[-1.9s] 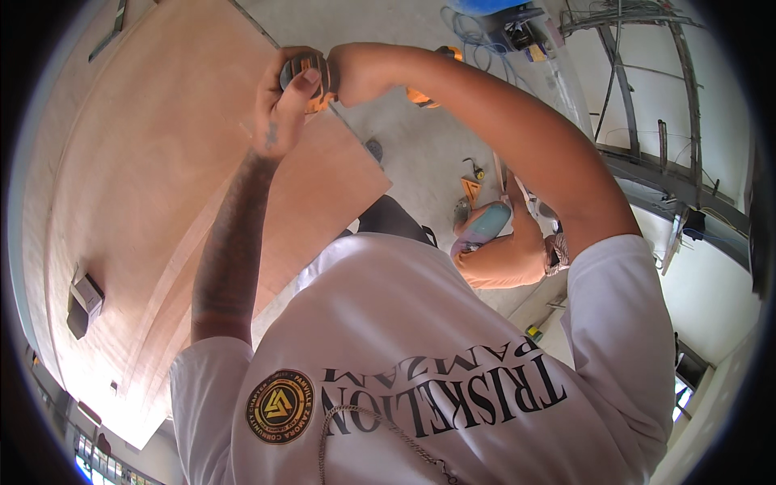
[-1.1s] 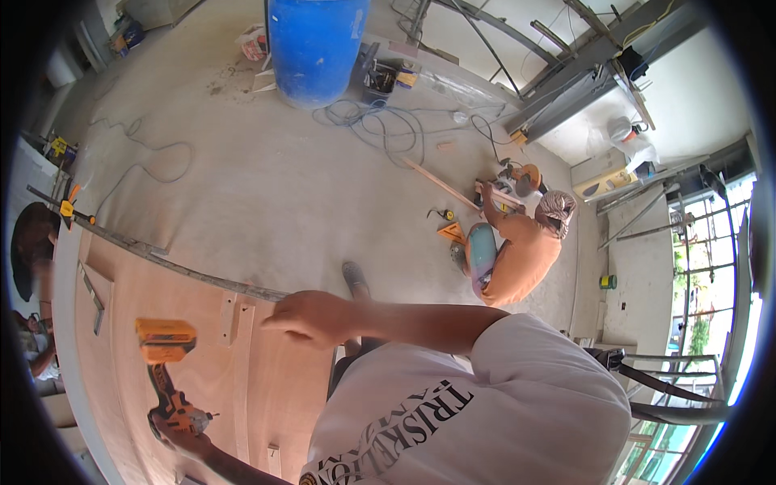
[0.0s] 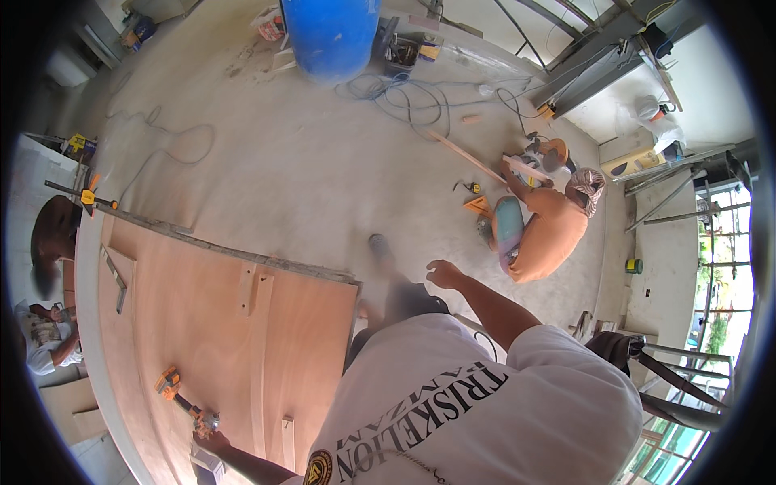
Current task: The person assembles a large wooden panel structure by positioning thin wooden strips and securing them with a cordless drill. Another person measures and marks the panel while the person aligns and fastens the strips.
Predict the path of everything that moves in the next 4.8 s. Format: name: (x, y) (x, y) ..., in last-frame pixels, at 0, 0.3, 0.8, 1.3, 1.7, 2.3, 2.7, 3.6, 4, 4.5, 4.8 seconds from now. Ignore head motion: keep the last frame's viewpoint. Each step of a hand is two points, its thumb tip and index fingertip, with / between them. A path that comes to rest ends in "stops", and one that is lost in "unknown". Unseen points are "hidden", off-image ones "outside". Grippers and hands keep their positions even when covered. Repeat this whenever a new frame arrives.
long plywood strip: (257, 388) (257, 388) (257, 407) (256, 401) (252, 396) (245, 374) (245, 425) (249, 410) stops
shorter plywood strip: (289, 449) (289, 449) (289, 449) (289, 449) (289, 449) (289, 449) (289, 449) outside stops
left hand: (190, 428)/(194, 421) (248, 380)/(232, 375) (265, 364)/(251, 356) (252, 354)/(248, 345) (260, 349)/(252, 343) (251, 351)/(237, 343) (256, 389)/(242, 368) (303, 462)/(284, 457) (310, 447)/(300, 444) stops
right hand: (428, 275)/(429, 269) (429, 278)/(427, 274) (423, 270)/(421, 265) (432, 286)/(429, 280) (433, 280)/(432, 276) (414, 282)/(414, 275) (449, 277)/(446, 277) (449, 295)/(445, 290) (402, 347)/(401, 344) (316, 384)/(305, 384) (308, 386)/(305, 381)

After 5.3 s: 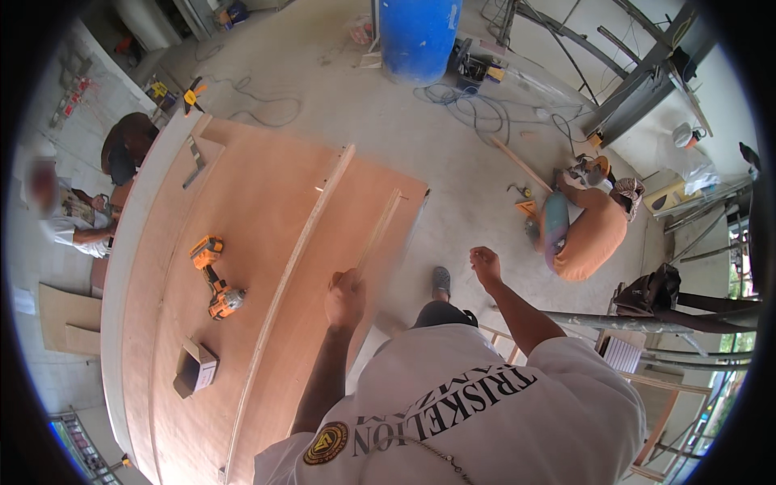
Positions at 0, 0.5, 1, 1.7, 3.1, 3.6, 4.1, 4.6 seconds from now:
shorter plywood strip: (343, 309) (352, 293) (338, 298) (333, 309) stops
left hand: (360, 285)/(353, 273) (374, 261)/(368, 246) (367, 268)/(351, 254) (360, 279)/(337, 260) (364, 279)/(343, 260) stops
right hand: (469, 254)/(467, 252) (492, 323)/(490, 324) (492, 266)/(491, 264) (495, 285)/(495, 285) (503, 282)/(502, 281) stops

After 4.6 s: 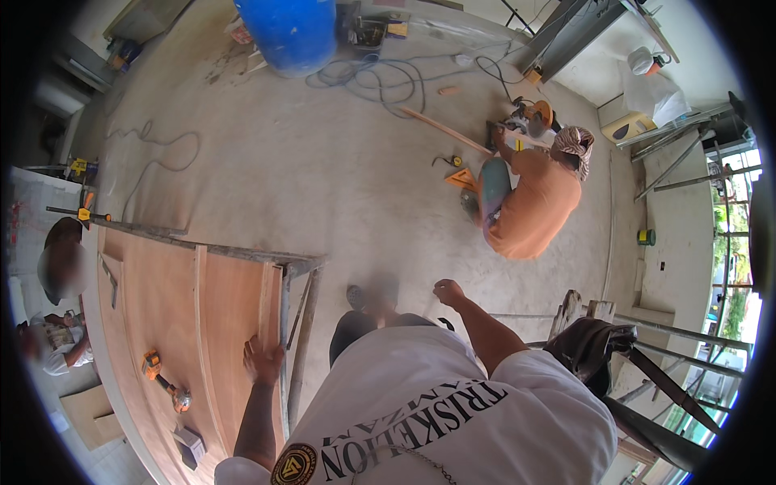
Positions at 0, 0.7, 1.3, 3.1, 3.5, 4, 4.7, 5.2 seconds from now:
shorter plywood strip: (267, 367) (267, 367) (267, 367) (267, 367) (267, 367) (282, 393) (285, 399) (287, 404)
left hand: (280, 348)/(254, 336) (279, 349)/(253, 336) (279, 349)/(253, 337) (290, 345)/(264, 329) (292, 338)/(267, 320) (298, 416)/(268, 401) (301, 422)/(274, 409) (303, 423)/(276, 410)
right hand: (431, 290)/(432, 287) (430, 291)/(431, 288) (429, 290)/(430, 287) (430, 290)/(429, 289) (303, 309)/(294, 305) (266, 315)/(261, 304) stops

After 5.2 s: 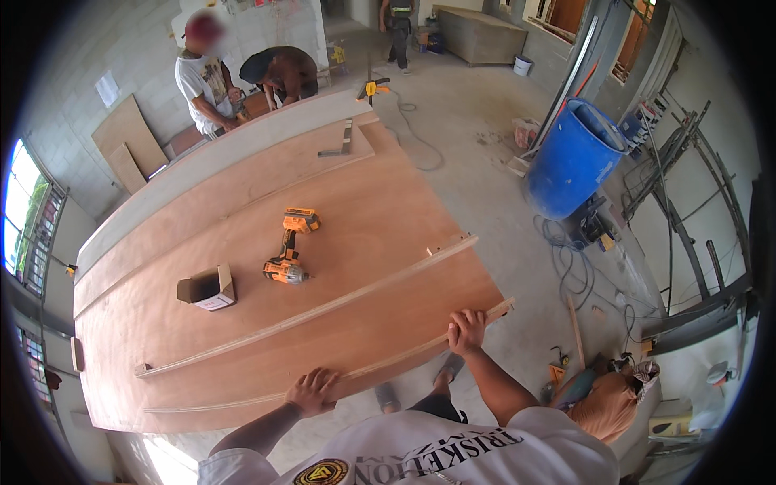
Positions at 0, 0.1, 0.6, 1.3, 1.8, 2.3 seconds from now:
shorter plywood strip: (342, 380) (342, 379) (342, 380) (352, 363) (380, 334) (380, 334)
left hand: (335, 403)/(337, 373) (335, 403)/(337, 373) (338, 402)/(340, 373) (323, 397)/(324, 363) (437, 334)/(434, 298) (434, 325)/(437, 290)
right hand: (451, 324)/(454, 315) (452, 323)/(455, 314) (453, 322)/(456, 311) (445, 322)/(450, 312) (505, 400)/(502, 401) (515, 409)/(511, 411)

